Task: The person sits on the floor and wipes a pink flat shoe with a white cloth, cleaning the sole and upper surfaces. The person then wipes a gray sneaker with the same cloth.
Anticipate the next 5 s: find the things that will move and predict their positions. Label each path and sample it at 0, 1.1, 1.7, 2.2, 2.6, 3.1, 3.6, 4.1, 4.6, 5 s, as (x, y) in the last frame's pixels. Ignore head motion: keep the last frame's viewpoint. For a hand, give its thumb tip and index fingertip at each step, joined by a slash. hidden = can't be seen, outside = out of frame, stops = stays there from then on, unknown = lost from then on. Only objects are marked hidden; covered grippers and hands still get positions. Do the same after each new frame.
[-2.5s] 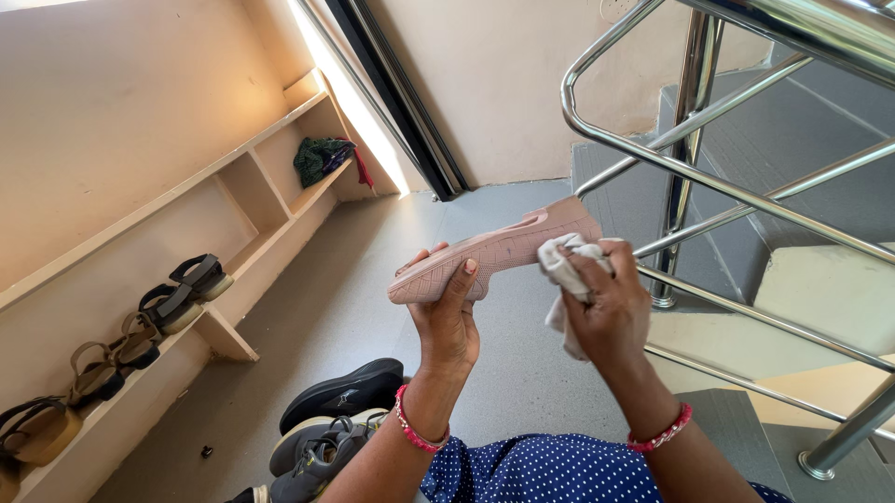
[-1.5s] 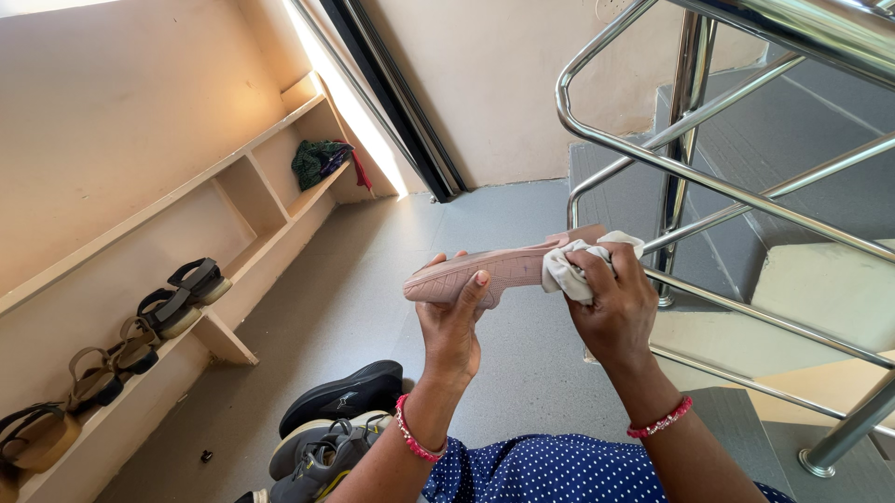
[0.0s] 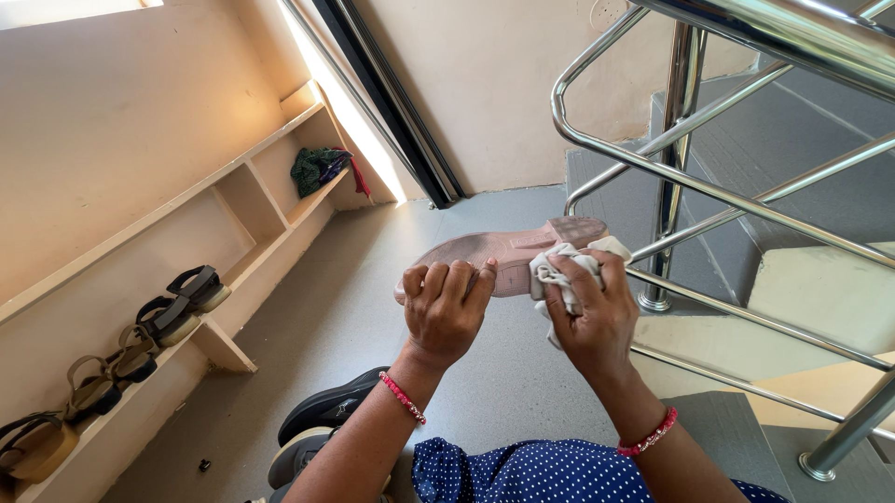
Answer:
white cloth: (568, 274) (573, 267) (553, 279) (554, 279) (534, 293) (558, 279) (543, 285) (564, 271) (575, 266) (563, 272)
left hand: (490, 274)/(489, 267) (486, 287)/(495, 277) (481, 295)/(491, 283) (478, 296)/(486, 282) (469, 297)/(473, 281) (462, 298)/(462, 280) (469, 296)/(477, 284) (474, 298)/(482, 285) (474, 296)/(481, 285) (470, 299)/(474, 286)
right hand: (545, 278)/(558, 259) (549, 285)/(557, 268) (521, 293)/(528, 277) (525, 294)/(531, 274) (508, 324)/(511, 301) (535, 300)/(538, 279) (517, 308)/(521, 287) (537, 292)/(542, 270) (545, 283)/(551, 262) (536, 289)/(539, 267)

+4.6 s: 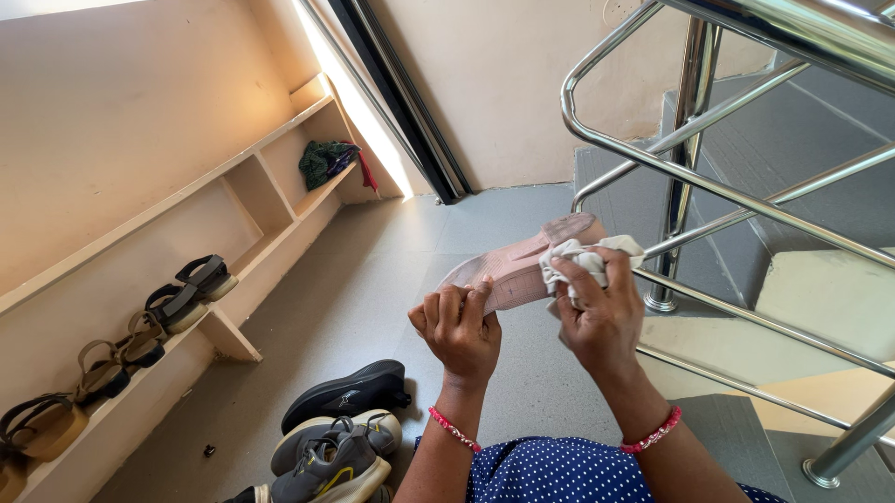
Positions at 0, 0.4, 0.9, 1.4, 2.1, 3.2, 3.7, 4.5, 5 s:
pink flat shoe: (512, 271) (510, 270) (509, 269) (501, 266) (497, 264) (493, 259) (493, 258) (507, 272) (511, 280)
white cloth: (580, 265) (569, 271) (566, 272) (565, 275) (554, 279) (588, 268) (588, 272) (558, 280) (579, 266)
left hand: (480, 293)/(487, 282) (476, 296)/(480, 283) (474, 295)/(479, 281) (468, 295)/(469, 279) (458, 298)/(459, 278) (459, 292)/(455, 276) (458, 291)/(452, 278) (474, 300)/(478, 285) (479, 304)/(485, 290)
right hand: (551, 282)/(557, 261) (541, 287)/(545, 265) (535, 296)/(540, 272) (538, 297)/(540, 274) (529, 302)/(530, 281) (557, 289)/(569, 265) (563, 286)/(572, 270) (536, 306)/(538, 282) (554, 288)/(560, 262)

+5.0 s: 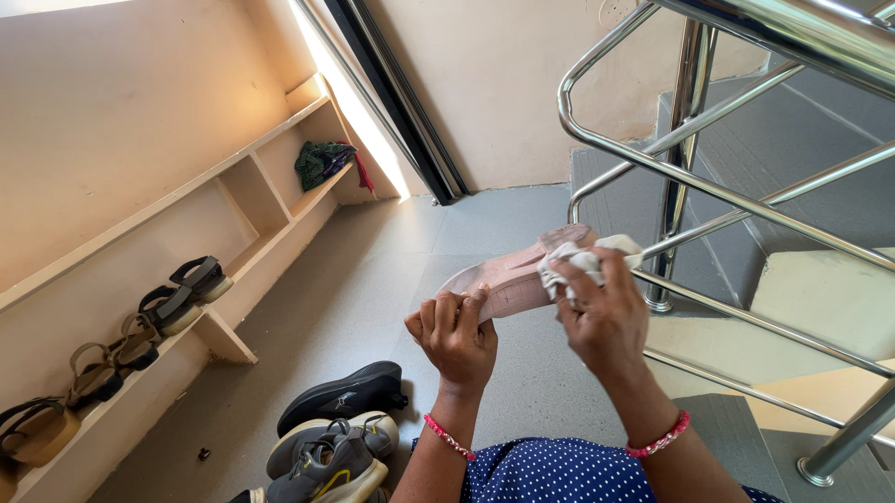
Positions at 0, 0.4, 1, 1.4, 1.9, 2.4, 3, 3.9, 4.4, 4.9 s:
pink flat shoe: (509, 281) (516, 281) (515, 284) (518, 295) (514, 298) (508, 297) (507, 299) (503, 297) (494, 291) (492, 285)
white cloth: (578, 267) (611, 259) (612, 262) (620, 305) (591, 303) (575, 274) (562, 278) (574, 279) stops
left hand: (478, 305)/(484, 291) (479, 305)/(485, 291) (474, 311)/(476, 294) (482, 308)/(483, 295) (503, 289)/(512, 282) (504, 287)/(506, 280) (510, 290)/(512, 287) (494, 290)/(498, 284) (474, 297)/(483, 275) (473, 296)/(477, 272)
right hand: (553, 289)/(558, 262) (577, 272)/(585, 251) (596, 262)/(602, 243) (601, 273)/(601, 257) (569, 278)/(576, 260) (549, 286)/(560, 261) (539, 300)/(544, 272) (552, 295)/(562, 271) (546, 302)/(550, 274) (548, 299)/(555, 275)

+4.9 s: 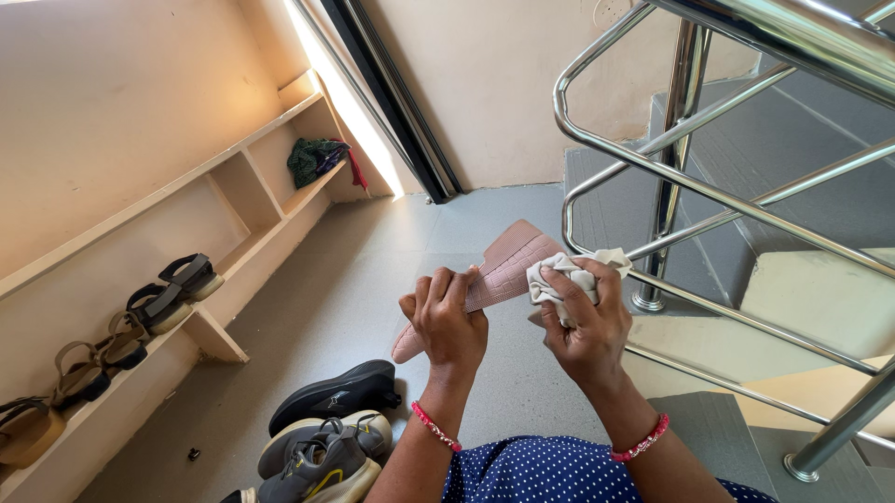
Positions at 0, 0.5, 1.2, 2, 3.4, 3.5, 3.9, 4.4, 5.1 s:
pink flat shoe: (487, 285) (490, 288) (490, 304) (504, 300) (513, 322) (509, 320) (497, 309) (470, 304) (490, 321)
white cloth: (566, 279) (573, 310) (536, 303) (560, 299) (552, 303) (556, 305) (577, 322) (609, 346) (541, 376)
left hand: (468, 296)/(472, 271) (466, 309)/(474, 279) (483, 314)/(484, 290) (504, 303)/(496, 294) (497, 287)/(497, 283) (494, 286)/(494, 281) (474, 285)/(470, 275) (421, 309)/(435, 297) (469, 345)/(492, 336)
right hand: (543, 299)/(550, 275) (565, 284)/(564, 262) (525, 326)/(520, 296) (556, 287)/(557, 263) (542, 322)/(532, 295) (546, 328)/(535, 301) (556, 332)/(549, 310) (585, 330)/(581, 307) (536, 329)/(531, 327)

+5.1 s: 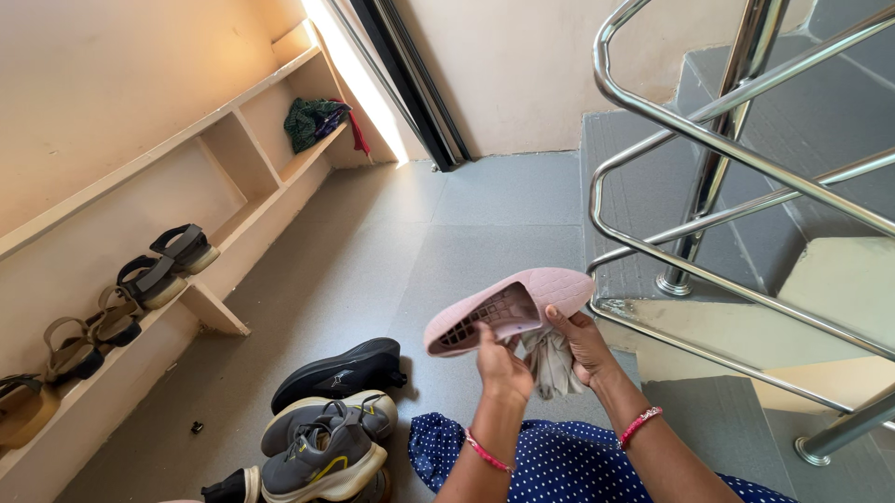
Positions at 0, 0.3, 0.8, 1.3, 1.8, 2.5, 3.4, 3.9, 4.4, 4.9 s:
pink flat shoe: (506, 309) (522, 313) (519, 317) (478, 302) (481, 286) (476, 299) stops
white cloth: (552, 361) (554, 361) (553, 367) (538, 387) (532, 394) (527, 390) (390, 359) (305, 400) (271, 454) (289, 449)
left hand: (478, 327)/(502, 317) (511, 334)/(529, 340) (487, 369)/(491, 366) (476, 348)/(477, 365) (484, 319)/(480, 339) (487, 341)/(489, 347) (370, 355)/(369, 343) (292, 407)/(287, 403) outside outside
right hand: (550, 311)/(543, 308) (564, 308)/(557, 304) (563, 321)/(558, 329) (522, 364)/(531, 336) (511, 381)/(524, 345) (510, 383)/(508, 351) (384, 356)/(370, 332) (306, 408)/(285, 389) (257, 463)/(239, 449) (279, 455)/(264, 441)

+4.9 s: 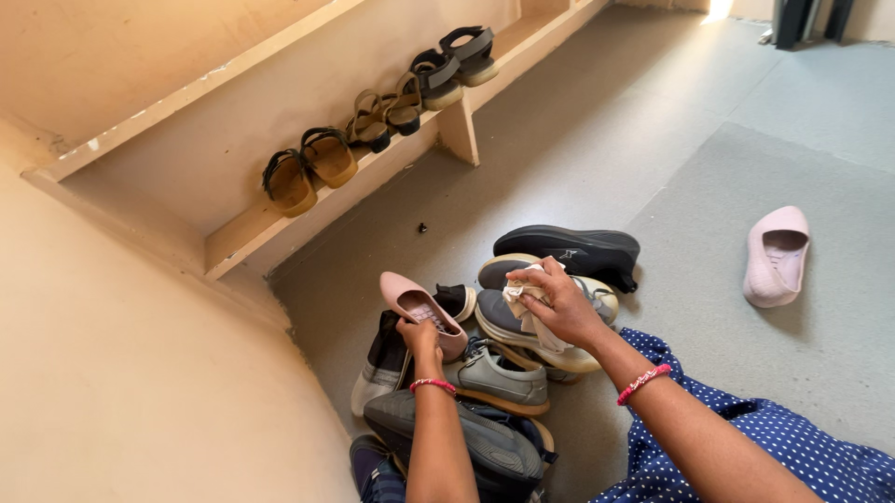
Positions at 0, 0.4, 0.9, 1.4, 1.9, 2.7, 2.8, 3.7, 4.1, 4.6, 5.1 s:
pink flat shoe: (424, 313) (427, 263) (664, 241) outside outside outside outside outside outside outside outside
white cloth: (530, 298) (577, 299) (780, 329) outside outside outside outside outside outside outside outside
left hand: (426, 317)/(404, 314) (433, 279)/(410, 265) (625, 244)/(636, 230) (890, 305)/outside outside outside outside outside outside outside outside
right hand: (520, 299)/(510, 279) (570, 288)/(570, 254) (804, 307)/(827, 278) outside outside outside outside outside outside outside outside

